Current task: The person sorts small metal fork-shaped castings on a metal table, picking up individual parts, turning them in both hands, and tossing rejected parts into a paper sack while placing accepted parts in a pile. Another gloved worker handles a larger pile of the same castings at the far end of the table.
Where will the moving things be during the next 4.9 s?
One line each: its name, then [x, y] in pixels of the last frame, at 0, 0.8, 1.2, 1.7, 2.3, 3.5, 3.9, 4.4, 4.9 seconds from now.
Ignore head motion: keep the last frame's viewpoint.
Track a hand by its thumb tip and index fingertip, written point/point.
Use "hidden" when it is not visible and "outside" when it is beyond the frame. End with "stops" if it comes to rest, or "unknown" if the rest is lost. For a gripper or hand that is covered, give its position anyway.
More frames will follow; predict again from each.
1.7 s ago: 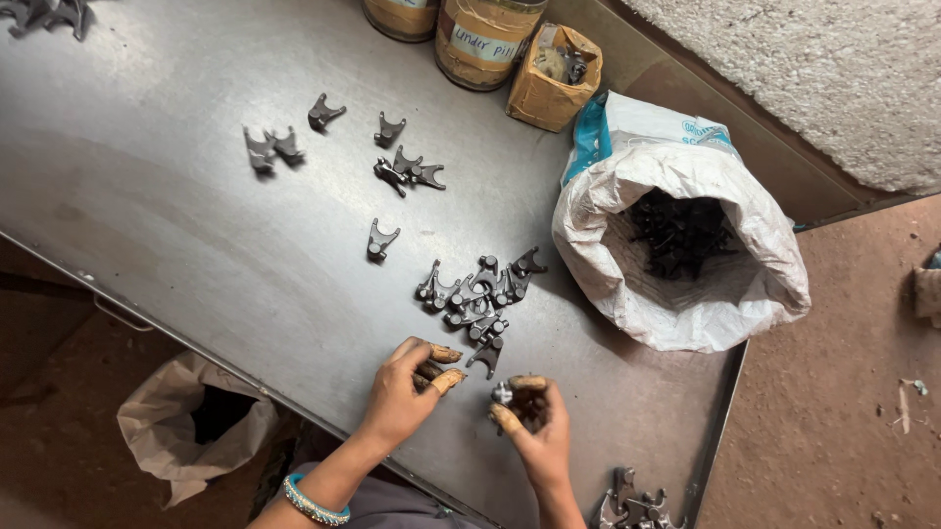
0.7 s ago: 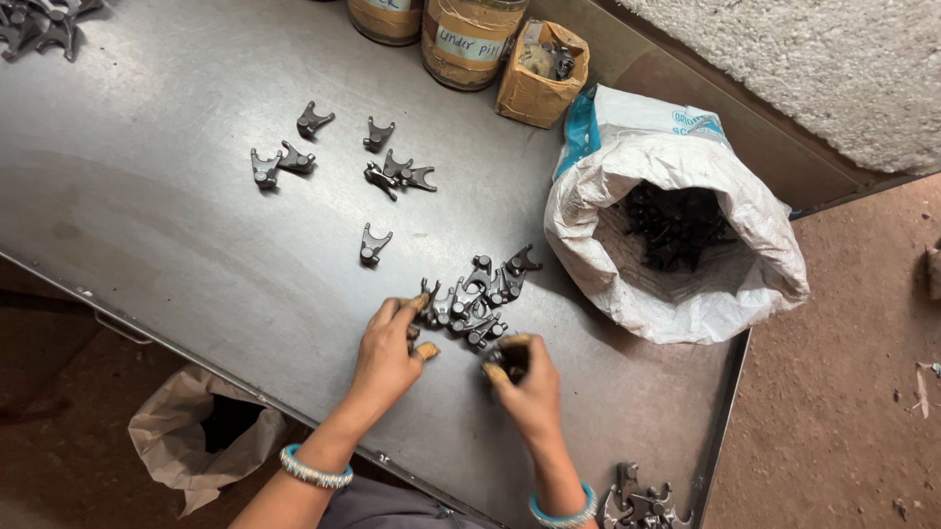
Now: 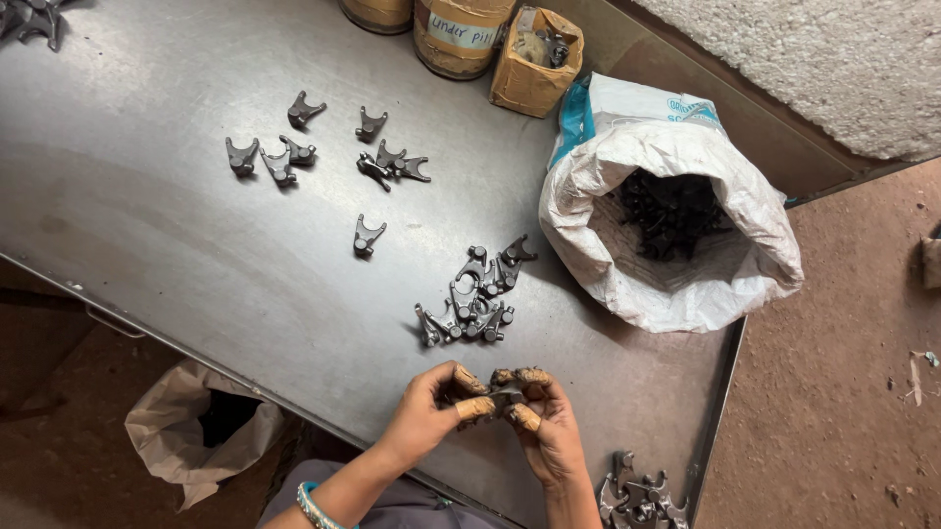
metal fork casting: [432, 326] [433, 330] [429, 322] [431, 325] [480, 361] [457, 349] [451, 354] [471, 378] [491, 381]
metal fork casting: [494, 319] [494, 319] [494, 319] [494, 337] [530, 387] [530, 398] [517, 400] hidden hidden
left hand: [487, 405]/[478, 394] [437, 353]/[423, 329] [446, 345]/[424, 298] [442, 351]/[423, 298] [484, 379]/[466, 346] [455, 358]/[449, 345] [449, 362]/[442, 353] [445, 370]/[454, 363] [467, 376]/[468, 378]
right hand: [519, 409]/[524, 377] [559, 312]/[558, 292] [508, 375]/[518, 356] [500, 362]/[515, 341] [552, 394]/[543, 389] [548, 408]/[538, 391] [548, 393]/[536, 384] [487, 395]/[491, 363] [512, 394]/[509, 379]

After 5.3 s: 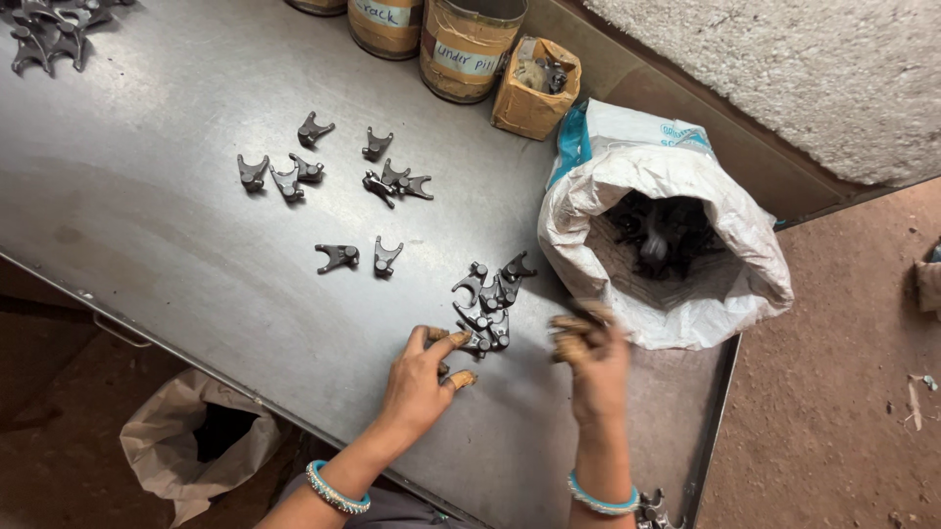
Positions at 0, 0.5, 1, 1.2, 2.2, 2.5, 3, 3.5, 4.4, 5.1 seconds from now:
metal fork casting: [475, 342] [510, 376] [500, 413] [500, 407] [584, 397] [649, 393] [650, 417] stops
metal fork casting: [498, 332] [474, 349] [475, 363] [475, 363] [475, 364] [473, 361] [493, 381] [497, 405] hidden hidden
metal fork casting: [472, 316] [472, 316] [472, 316] [472, 316] [472, 316] [476, 317] [473, 344] [480, 361] [490, 385] [657, 268]
left hand: [467, 378]/[462, 340] [468, 384]/[471, 343] [479, 411]/[475, 401] [474, 409]/[470, 400] [474, 371]/[466, 355] [450, 334]/[481, 311] [455, 367]/[475, 338] [475, 409]/[472, 398] [465, 387]/[463, 359] [482, 338]/[488, 290]
right hand: [553, 344]/[568, 317] [507, 396]/[518, 382] [526, 405]/[510, 397] [526, 406]/[507, 400] [602, 396]/[602, 401] [622, 386]/[644, 386] [498, 388]/[508, 367] [517, 400]/[502, 395] [505, 393]/[510, 369] [579, 309]/[607, 287]

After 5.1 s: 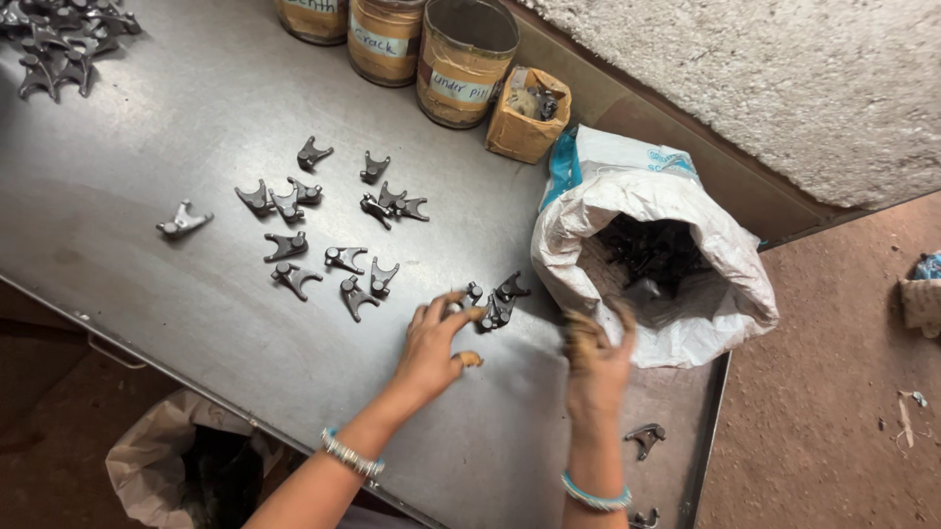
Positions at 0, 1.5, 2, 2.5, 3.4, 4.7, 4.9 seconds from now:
metal fork casting: [468, 297] [517, 433] hidden hidden hidden hidden hidden
metal fork casting: [493, 314] [493, 314] [481, 398] [507, 419] [637, 444] [650, 465] [650, 465]
metal fork casting: [503, 307] [463, 370] [459, 370] [474, 394] [470, 401] [490, 410] [530, 430]
left hand: [477, 360]/[483, 312] [463, 410]/[464, 387] [440, 383]/[456, 352] [482, 426]/[485, 402] [472, 414]/[462, 378] [472, 420]/[469, 406] [464, 410]/[457, 404]
right hand: [572, 331]/[598, 309] [533, 414]/[529, 414] [465, 419]/[483, 399] [533, 423]/[520, 417] [633, 428]/[651, 414] [508, 432]/[506, 412] [536, 408]/[530, 405]

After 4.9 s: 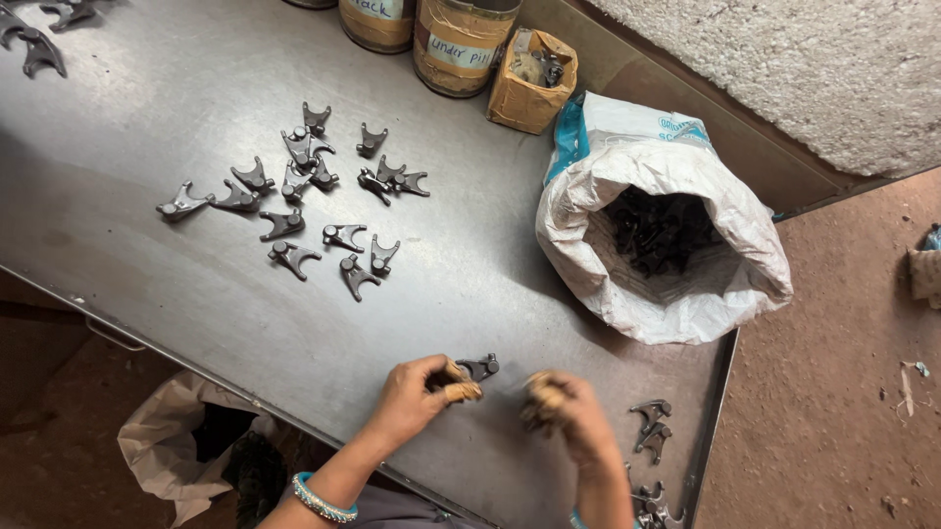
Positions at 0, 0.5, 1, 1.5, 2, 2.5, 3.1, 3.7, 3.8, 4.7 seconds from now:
metal fork casting: [478, 367] [475, 372] [505, 399] [495, 403] [522, 370] [539, 388] [543, 401] [644, 398] [635, 386] [429, 127]
left hand: [469, 389]/[462, 383] [450, 370]/[444, 342] [482, 402]/[476, 389] [474, 406]/[467, 393] [404, 346]/[385, 317] [254, 263]/[189, 159] [294, 282]/[310, 208] [419, 368]/[421, 292] [433, 373]/[423, 295] [359, 175]/[345, 121]
right hand: [541, 385]/[535, 382] [485, 386]/[494, 365] [525, 398]/[514, 385] [503, 423]/[521, 386] [518, 389]/[545, 357] [529, 405]/[557, 376] [542, 413]/[561, 388] [625, 400]/[647, 388] [616, 384]/[631, 376] [408, 139]/[418, 115]

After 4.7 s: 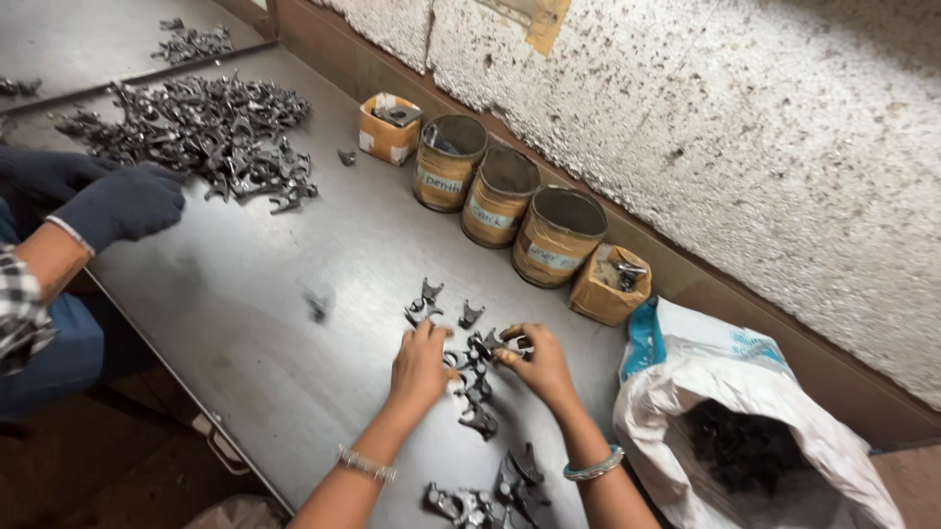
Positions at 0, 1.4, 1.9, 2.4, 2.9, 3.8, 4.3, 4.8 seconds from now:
metal fork casting: [518, 347] outside outside outside outside hidden hidden hidden
left hand: [452, 380]/[449, 335] outside/[454, 527] outside/[508, 508] outside outside outside outside outside
right hand: [498, 353]/[509, 333] outside outside outside outside outside outside outside

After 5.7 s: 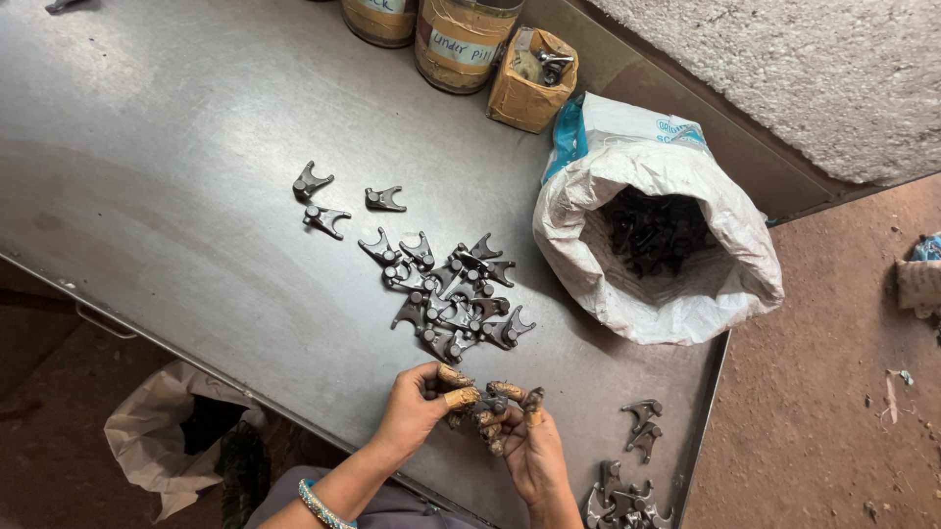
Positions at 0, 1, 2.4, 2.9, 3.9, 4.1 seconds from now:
metal fork casting: hidden [515, 369] [535, 369] hidden hidden hidden
metal fork casting: hidden hidden [397, 351] [420, 394] [511, 384] [536, 377]
left hand: [467, 394]/[467, 386] [464, 394]/[459, 358] [441, 370]/[422, 327] [416, 395]/[414, 388] [152, 434]/[109, 456] [201, 398]/[158, 411]
right hand: [525, 401]/[503, 393] [512, 385]/[530, 355] [544, 385]/[548, 375] [486, 391]/[503, 370] [530, 390]/[522, 371] [555, 369]/[551, 353]

